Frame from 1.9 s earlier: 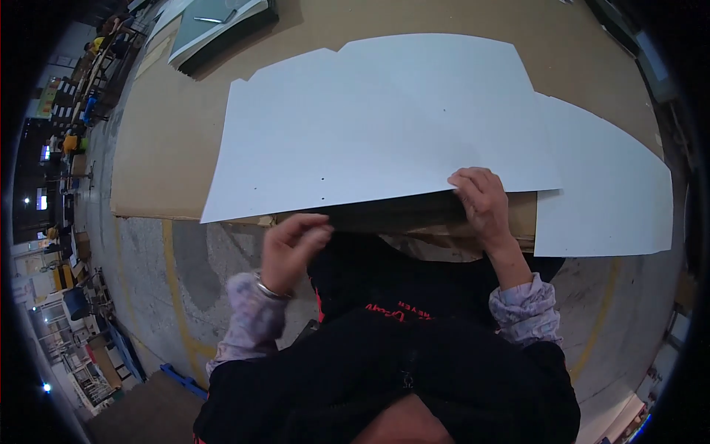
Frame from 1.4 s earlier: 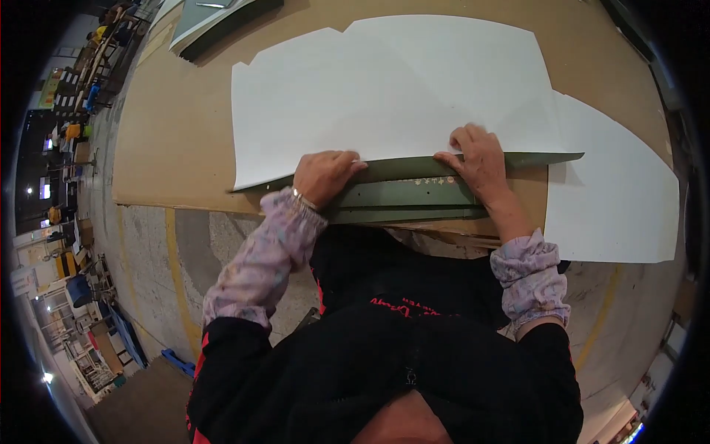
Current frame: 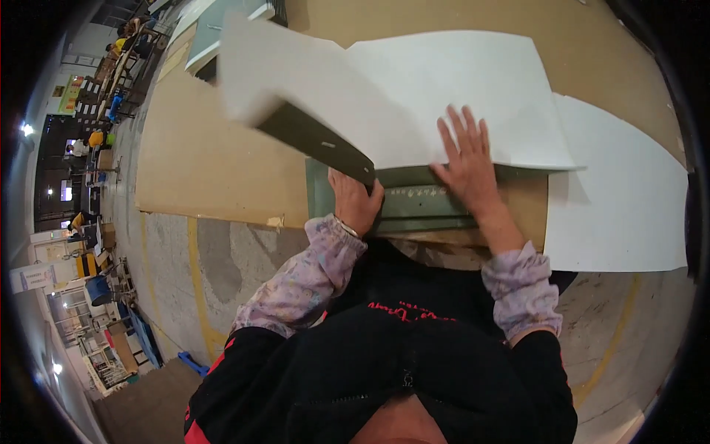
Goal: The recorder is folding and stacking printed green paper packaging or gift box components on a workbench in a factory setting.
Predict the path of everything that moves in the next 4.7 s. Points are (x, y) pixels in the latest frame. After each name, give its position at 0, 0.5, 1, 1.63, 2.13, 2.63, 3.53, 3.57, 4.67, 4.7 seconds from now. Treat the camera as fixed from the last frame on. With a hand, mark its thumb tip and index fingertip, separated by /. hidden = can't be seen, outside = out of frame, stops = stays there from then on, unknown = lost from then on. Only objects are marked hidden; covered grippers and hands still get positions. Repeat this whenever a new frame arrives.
green and white printed paper bag sheet: (405, 105) (466, 113) (455, 102) (390, 118) (394, 135) (398, 132) (398, 135) (397, 134) (378, 132) (377, 133)
left hand: (374, 188)/(357, 157) (434, 143)/(412, 96) (414, 167)/(403, 122) (386, 215)/(383, 175) unknown
right hand: (432, 166)/(444, 123) (467, 172)/(457, 164) (441, 178)/(434, 173) (441, 162)/(433, 158) (436, 198)/(429, 187) (503, 199)/(492, 190) (494, 199)/(508, 166) (489, 200)/(507, 164) (481, 198)/(479, 151) (481, 198)/(479, 153)

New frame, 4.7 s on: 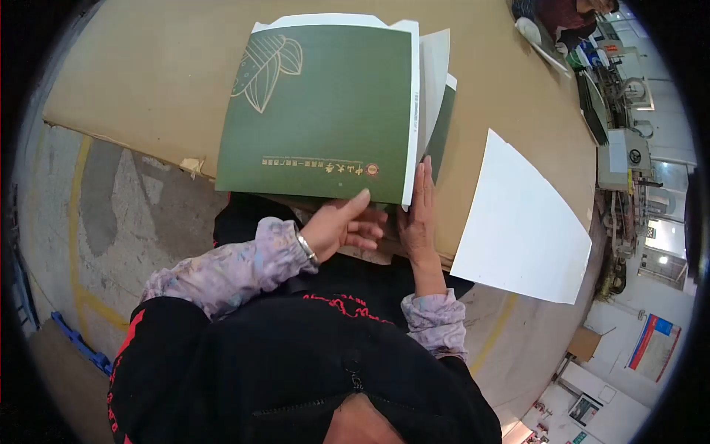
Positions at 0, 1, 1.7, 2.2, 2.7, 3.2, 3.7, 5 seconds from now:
green and white printed paper bag sheet: (330, 109) (311, 123) (308, 126) stops
left hand: (369, 203)/(379, 208) (362, 199)/(362, 216) (360, 199)/(363, 217) (361, 201)/(362, 218) (361, 201)/(362, 217) (360, 201)/(362, 222) (361, 202)/(362, 222) (362, 205)/(363, 229)
right hand: (402, 203)/(420, 163) (374, 215)/(387, 171) stops

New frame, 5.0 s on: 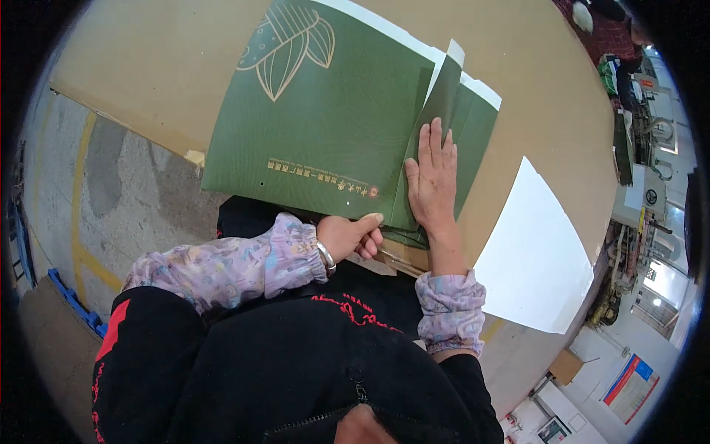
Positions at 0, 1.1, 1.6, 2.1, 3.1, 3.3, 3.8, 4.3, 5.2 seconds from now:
green and white printed paper bag sheet: (331, 120) hidden (332, 111) (344, 113) (343, 128) (341, 129) (345, 124) (348, 112) (420, 142)
left hand: (379, 215)/(376, 241) (387, 242)/(380, 264) unknown

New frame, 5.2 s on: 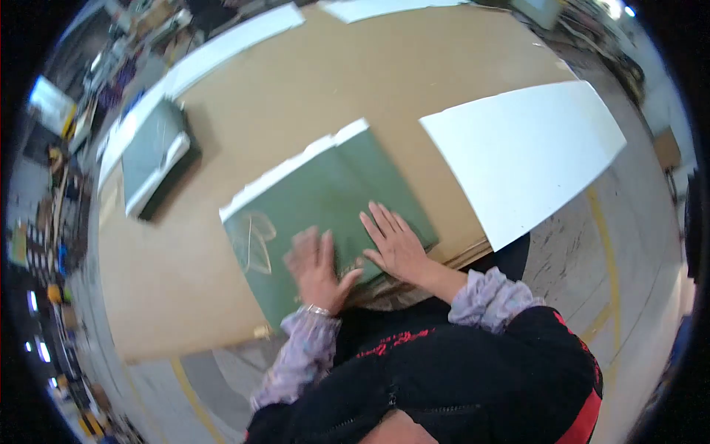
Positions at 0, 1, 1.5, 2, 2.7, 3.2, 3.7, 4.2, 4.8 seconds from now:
green and white printed paper bag sheet: (316, 222) (425, 240) stops
green and white printed paper bag sheet: (524, 150) (540, 150) (535, 118) (372, 186) (324, 206) (326, 198) (328, 197) (330, 193) (385, 170)
left hand: (352, 271)/(316, 235) (321, 271)/(298, 245) (345, 281)/(324, 244) (265, 263)/(262, 252) (329, 280)/(325, 269) (284, 263)/(269, 251) (303, 274)/(321, 272) (331, 255)/(313, 249) (370, 219)/(336, 184)
right hand: (369, 252)/(365, 213) (500, 227)/(504, 229) (490, 154)/(491, 151) (360, 281)/(343, 259) (388, 233)/(397, 227) (375, 223)/(373, 188) (374, 225)/(370, 188) (373, 224)/(368, 187) (404, 224)/(394, 216)

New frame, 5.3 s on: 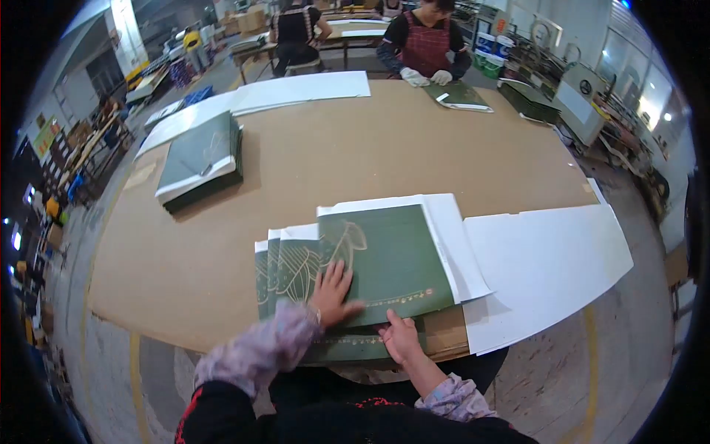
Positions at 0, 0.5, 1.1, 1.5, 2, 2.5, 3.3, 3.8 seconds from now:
green and white printed paper bag sheet: (394, 258) (328, 268) (326, 282) (334, 274) (332, 285) (333, 282) (321, 280) (315, 283)
left hand: (361, 306)/(349, 270) (333, 346)/(320, 315) (343, 350)/(340, 319) (369, 344)/(370, 310) (400, 362)/(400, 321) (404, 359)/(404, 319) (399, 366)/(408, 326) (395, 368)/(402, 335)
right hand: (389, 309)/(383, 304) (360, 311)/(352, 312) (360, 331)/(353, 334) (383, 319)/(375, 325) (446, 322)/(441, 315) (446, 306)/(441, 293) (351, 217)/(365, 195) (388, 349)/(401, 302)

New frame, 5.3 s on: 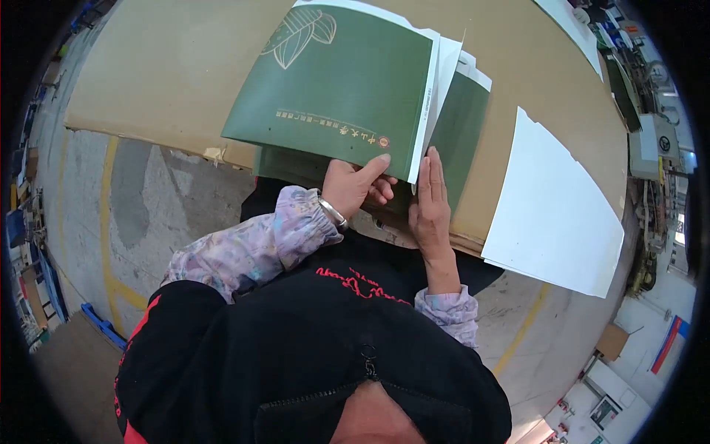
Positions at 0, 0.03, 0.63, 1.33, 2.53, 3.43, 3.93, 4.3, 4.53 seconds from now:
green and white printed paper bag sheet: (346, 89) (345, 89) (340, 90) (341, 98) (340, 98) (341, 105) stops
left hand: (385, 155)/(390, 161) (385, 155)/(389, 162) (384, 162)/(384, 168) (383, 170)/(383, 183) (384, 173)/(382, 195) (387, 178)/(382, 200) (387, 180)/(382, 205) stops
right hand: (422, 195)/(425, 156) (421, 195)/(424, 156) (405, 194)/(415, 156) (402, 189)/(407, 155) (406, 176)/(410, 141) (419, 111)/(429, 81) (423, 85)/(438, 60) stops

